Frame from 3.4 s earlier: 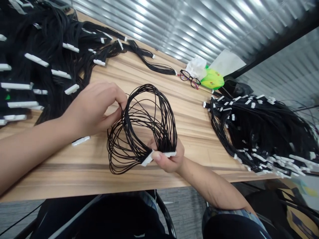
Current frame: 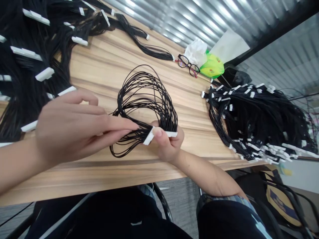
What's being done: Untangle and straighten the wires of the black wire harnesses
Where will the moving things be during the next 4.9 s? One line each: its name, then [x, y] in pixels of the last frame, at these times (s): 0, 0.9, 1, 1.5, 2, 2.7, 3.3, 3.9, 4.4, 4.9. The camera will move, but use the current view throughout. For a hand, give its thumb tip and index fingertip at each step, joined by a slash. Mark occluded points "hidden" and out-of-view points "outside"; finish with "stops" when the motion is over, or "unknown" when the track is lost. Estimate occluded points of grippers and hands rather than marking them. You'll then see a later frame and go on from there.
black wire harness with white connectors: [145, 110] [143, 110] [144, 111] [137, 110] [143, 112] [141, 120] [137, 118] [141, 113] [143, 111] [141, 111]
left hand: [117, 126]/[134, 126] [123, 119]/[137, 124] [123, 122]/[138, 126] [129, 138]/[105, 142] [96, 95]/[95, 100] [115, 98]/[119, 91] [123, 98]/[119, 80] unknown
right hand: [152, 130]/[144, 142] [149, 129]/[143, 144] [147, 129]/[142, 144] [146, 128]/[142, 143] [157, 136]/[149, 145] [149, 140]/[143, 152] [150, 140]/[144, 152] [151, 132]/[143, 145] [146, 129]/[144, 143] [140, 133]/[140, 144]

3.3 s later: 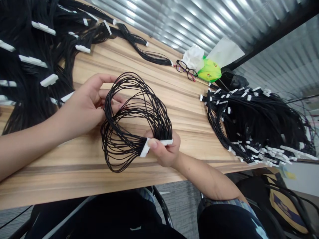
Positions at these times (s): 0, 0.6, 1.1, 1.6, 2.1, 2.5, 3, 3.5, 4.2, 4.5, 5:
black wire harness with white connectors: [136, 121] [141, 116] [142, 115] [140, 115] [137, 115] [136, 115] [136, 112] [139, 125] [125, 129] [127, 131] [133, 121]
right hand: [148, 142]/[143, 154] [150, 134]/[142, 148] [145, 132]/[143, 146] [139, 136]/[139, 147] [138, 136]/[141, 148] [135, 137]/[139, 147] [147, 128]/[144, 143] [152, 150]/[148, 158] [145, 149]/[144, 157] [145, 150]/[141, 158] [150, 139]/[146, 154]

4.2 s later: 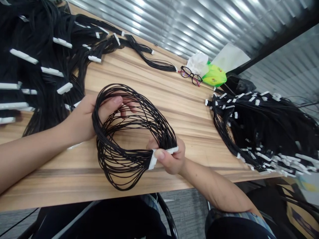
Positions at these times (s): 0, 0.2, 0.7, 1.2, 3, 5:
black wire harness with white connectors: [134, 134] [135, 135] [141, 126] [146, 127] [269, 97] hidden
left hand: [128, 100]/[136, 106] [132, 109]/[141, 109] [132, 109]/[132, 82] [136, 137]/[138, 135] [185, 161]/[226, 157] outside
right hand: [153, 154]/[151, 162] [152, 155]/[148, 163] [158, 145]/[153, 159] [151, 142]/[149, 157] [294, 131]/[207, 138] unknown

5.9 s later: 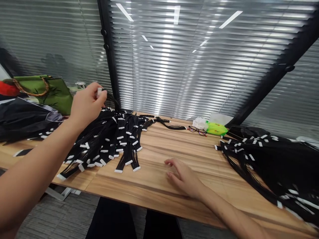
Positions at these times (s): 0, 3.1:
black wire harness with white connectors: [113, 103] [164, 149]
right hand: [169, 172]/[165, 165] [162, 160]/[159, 172]

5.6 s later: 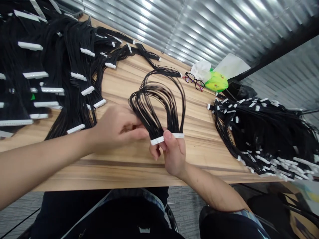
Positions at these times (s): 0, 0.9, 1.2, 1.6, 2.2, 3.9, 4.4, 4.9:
black wire harness with white connectors: [159, 106] [166, 103] [164, 104] [164, 105] [191, 90] [178, 96] [174, 100] [171, 100]
left hand: [157, 135]/[144, 129] [147, 136]/[154, 142] [147, 138]/[148, 139] [135, 132]/[140, 128] [147, 127]/[140, 134] unknown
right hand: [164, 128]/[162, 150] [169, 132]/[162, 152] [167, 132]/[162, 153] [166, 131]/[163, 151] [187, 123]/[177, 134] [179, 124]/[170, 134] [174, 126]/[166, 134] [168, 131]/[158, 141]

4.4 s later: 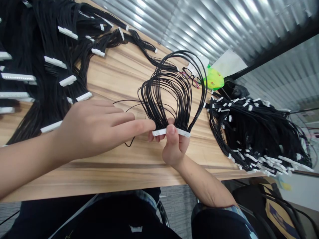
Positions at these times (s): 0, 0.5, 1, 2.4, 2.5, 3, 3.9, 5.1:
black wire harness with white connectors: [169, 96] [167, 96] [173, 91] [164, 96] [164, 97] [158, 101] [161, 98] [160, 97]
left hand: [131, 121]/[148, 123] [145, 133]/[133, 126] [126, 145]/[123, 133] [131, 124]/[144, 123] [132, 126]/[143, 123] [142, 126]/[136, 126] [131, 119]/[140, 120] [131, 175]/[136, 167]
right hand: [168, 126]/[159, 134] [162, 132]/[150, 142] [173, 125]/[164, 135] [162, 130]/[155, 137] [162, 129]/[154, 138] [153, 128]/[147, 139] [160, 127]/[151, 138] [163, 123]/[156, 137]

